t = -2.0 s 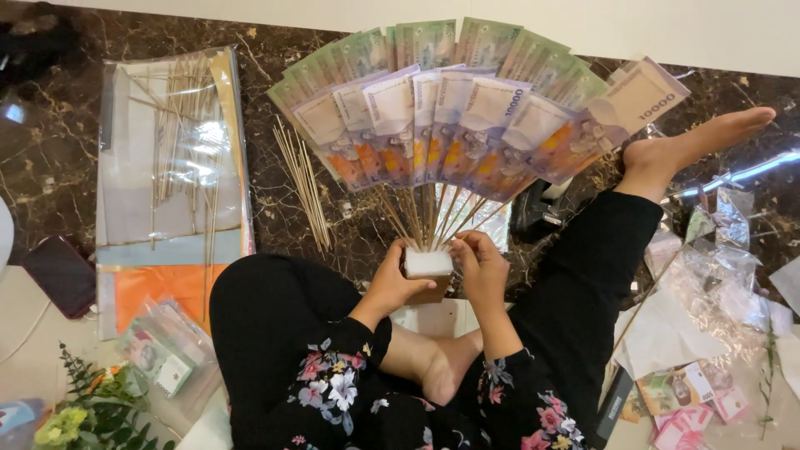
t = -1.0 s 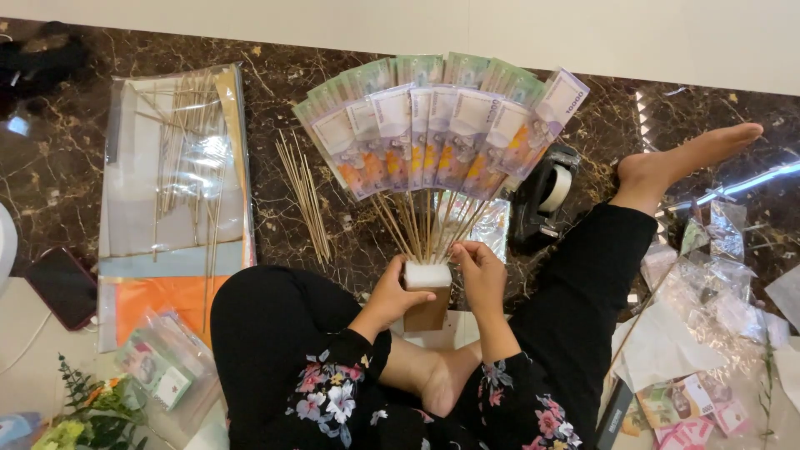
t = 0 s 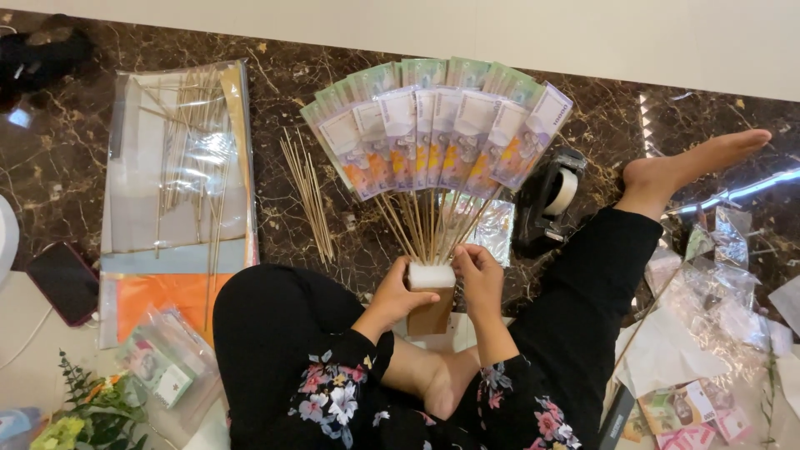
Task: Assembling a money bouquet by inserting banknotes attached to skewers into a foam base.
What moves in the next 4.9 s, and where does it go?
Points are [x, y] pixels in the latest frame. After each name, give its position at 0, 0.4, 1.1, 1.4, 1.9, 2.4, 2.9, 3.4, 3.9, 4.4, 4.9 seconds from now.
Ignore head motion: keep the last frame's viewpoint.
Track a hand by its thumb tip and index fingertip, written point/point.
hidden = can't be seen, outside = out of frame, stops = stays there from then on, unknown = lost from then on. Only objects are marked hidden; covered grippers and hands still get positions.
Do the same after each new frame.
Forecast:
money bouquet on foam and cardboard base: [430, 177] [431, 176] [433, 180] [432, 179] [433, 178] [432, 179] [440, 178] [460, 185] [467, 188] [467, 191] [456, 196]
purple banknote on a skewer: [531, 139] [527, 145] [527, 153] [520, 157] [518, 158] [518, 158] [532, 168] hidden hidden hidden hidden
left hand: [441, 300]/[420, 264] [441, 299]/[420, 262] [442, 300]/[421, 264] [442, 300]/[420, 263] [442, 300]/[420, 263] [442, 300]/[420, 263] [445, 303]/[421, 261] [444, 307]/[426, 262] [445, 310]/[427, 264] [448, 311]/[429, 264] [422, 263]/[425, 243]
right hand: [459, 248]/[459, 247] [455, 252]/[456, 251] [461, 249]/[460, 248] [458, 252]/[457, 251] [457, 254]/[457, 253] [454, 255]/[455, 254] [458, 256]/[461, 250] [442, 272]/[454, 249] [437, 272]/[445, 259] [439, 271]/[451, 255] [434, 276]/[444, 262]

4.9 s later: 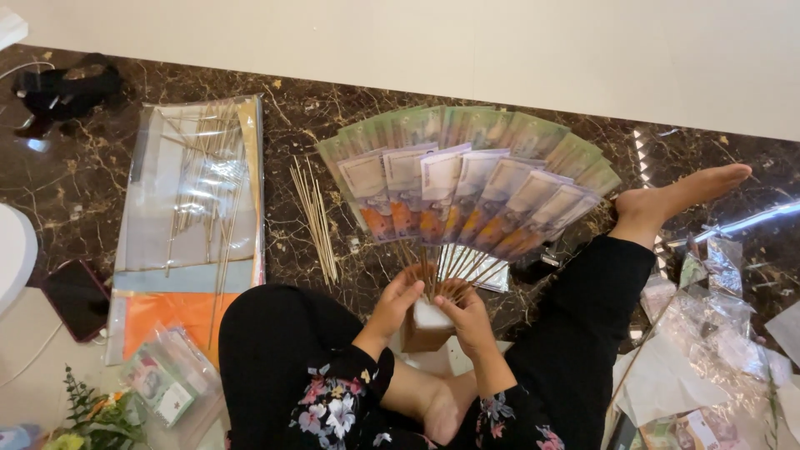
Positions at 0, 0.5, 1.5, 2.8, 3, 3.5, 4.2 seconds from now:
money bouquet on foam and cardboard base: [456, 221] [447, 223] [442, 220] [457, 208] [447, 205] [434, 204] [423, 226]
left hand: [423, 284]/[426, 265] [424, 281]/[424, 267] [422, 274]/[420, 265] [444, 309]/[426, 272] [441, 305]/[423, 273] [437, 301]/[419, 274] [423, 297]/[406, 273]
right hand: [435, 298]/[444, 285] [429, 301]/[438, 288] [427, 299]/[436, 286] [446, 277]/[449, 265] [439, 283]/[448, 262] [421, 320]/[437, 281] [420, 290]/[436, 287]

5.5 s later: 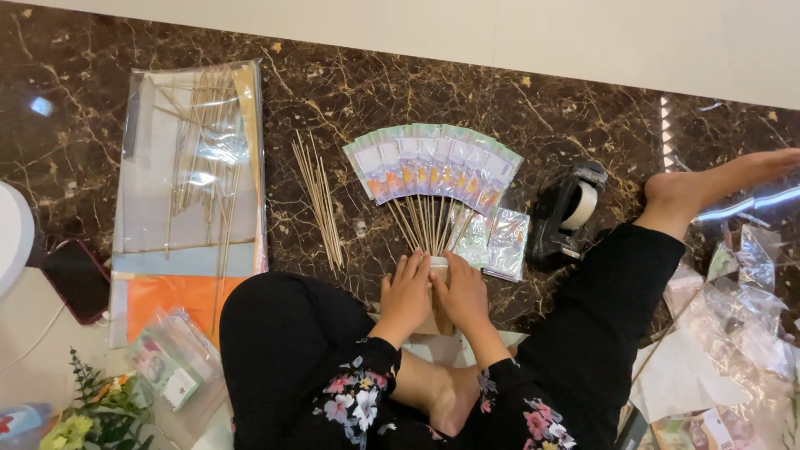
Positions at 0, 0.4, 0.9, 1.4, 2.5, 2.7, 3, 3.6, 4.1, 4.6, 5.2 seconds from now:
money bouquet on foam and cardboard base: [431, 207] [434, 208] [435, 210] [438, 207] [411, 190] [411, 192] [411, 195] [410, 195] [424, 204] stops
bunch of green banknotes in plastic sleeves: [470, 239] [470, 239] [470, 239] [470, 239] [460, 252] [458, 255] [454, 260] [452, 266] [492, 252] [454, 256] [458, 256]
left hand: [428, 286]/[428, 255] [433, 286]/[429, 250] [441, 291]/[423, 251] [441, 288]/[421, 247] [423, 273]/[395, 249] [423, 276]/[395, 252] [421, 278]/[395, 255] [423, 280]/[396, 256] [428, 277]/[401, 251] [437, 282]/[433, 259] [434, 274]/[431, 260]
right hand: [431, 277]/[444, 254] [445, 273]/[461, 250] [433, 275]/[446, 272] [435, 277]/[450, 271] [461, 279]/[481, 269] [455, 284]/[480, 270] [455, 291]/[474, 278] [454, 295]/[468, 279] [481, 276]/[489, 264] [454, 284]/[461, 269] [465, 276]/[470, 262]

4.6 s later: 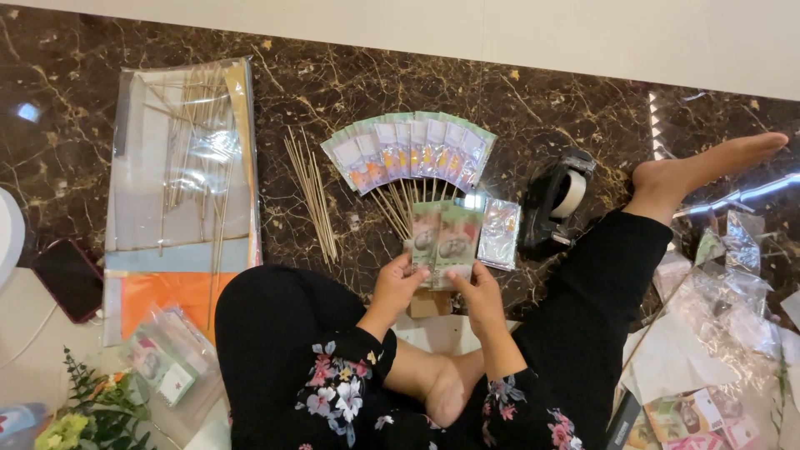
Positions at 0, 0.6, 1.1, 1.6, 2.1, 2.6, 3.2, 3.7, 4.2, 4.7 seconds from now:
bunch of green banknotes in plastic sleeves: [445, 244] [448, 243] [446, 244] [441, 247] [443, 247] [445, 246] [446, 245] [439, 244] [443, 244] [484, 240]
left hand: [429, 270]/[425, 248] [426, 263]/[423, 249] [429, 268]/[425, 254] [424, 262]/[424, 249] [426, 265]/[426, 251] [433, 281]/[428, 253] [422, 264]/[424, 251] [429, 269]/[425, 251] [433, 269]/[422, 245] [419, 263]/[392, 253]
right hand: [446, 271]/[453, 257] [456, 263]/[461, 250] [455, 264]/[462, 251] [446, 268]/[453, 254] [450, 264]/[458, 249] [452, 263]/[461, 244] [451, 262]/[460, 242] [445, 267]/[450, 249] [447, 266]/[452, 251] [480, 258]/[488, 254]

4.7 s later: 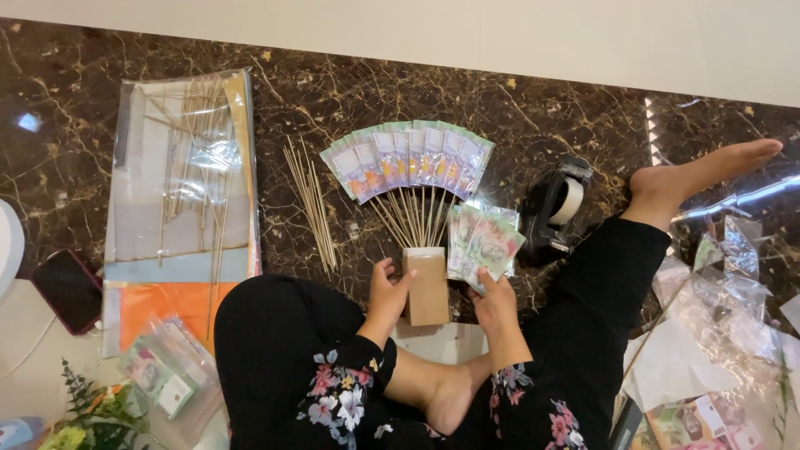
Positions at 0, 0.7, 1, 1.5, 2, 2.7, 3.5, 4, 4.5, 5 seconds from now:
money bouquet on foam and cardboard base: [414, 201] [419, 219] [419, 214] [419, 214] [419, 214] [419, 222] [435, 176] [420, 187] [427, 218] [433, 219]
bunch of green banknotes in plastic sleeves: [482, 246] [474, 233] [442, 206] [431, 211] [439, 219] [495, 236] [488, 248] [499, 242] [479, 228] [406, 207]
left hand: [417, 271]/[390, 260] [421, 290]/[391, 267] [406, 232]/[400, 221] [407, 244]/[403, 227] [420, 247]/[415, 228] [409, 273]/[388, 261] [433, 294]/[411, 251] [430, 286]/[404, 251] [434, 292]/[407, 268] [439, 293]/[413, 272]
right hand: [479, 265]/[487, 260] [468, 251]/[475, 244] [443, 221]/[454, 216] [433, 228]/[447, 218] [445, 246]/[450, 231] [487, 260]/[494, 256] [485, 272]/[498, 272] [491, 265]/[506, 263] [473, 255]/[482, 246] [417, 227]/[424, 216]

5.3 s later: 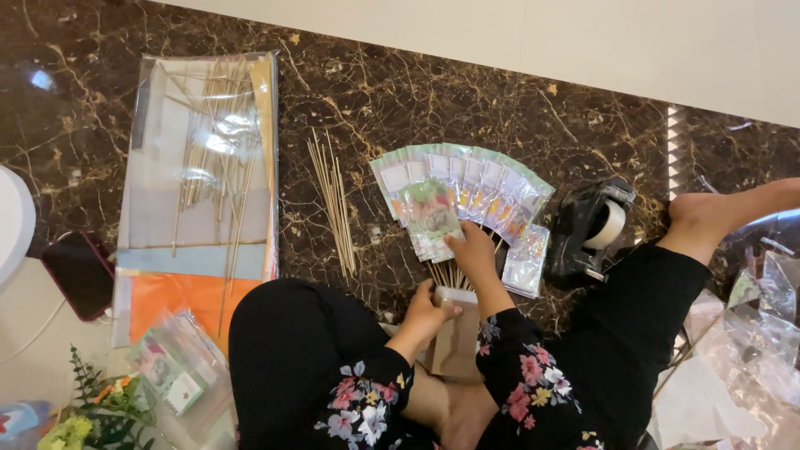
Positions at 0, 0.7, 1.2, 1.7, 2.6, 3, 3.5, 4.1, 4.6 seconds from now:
bunch of green banknotes in plastic sleeves: [432, 220] [494, 259] [501, 275] [505, 272] [497, 272] [456, 281] [455, 282] [495, 270] [466, 272]
left hand: [462, 310]/[430, 284] [451, 298]/[418, 271] [445, 248]/[439, 233] [440, 235]/[435, 246] [437, 241]/[432, 245] [414, 240]/[417, 246] [411, 239]/[415, 245] [434, 258]/[432, 252] [459, 309]/[453, 287]
right hand: [442, 238]/[451, 227] [508, 284]/[512, 268] [513, 302]/[518, 286] [515, 294]/[518, 281] [499, 296]/[501, 282] [468, 305]/[467, 293] [467, 307]/[466, 294] [497, 295]/[498, 279] [446, 340]/[458, 315]

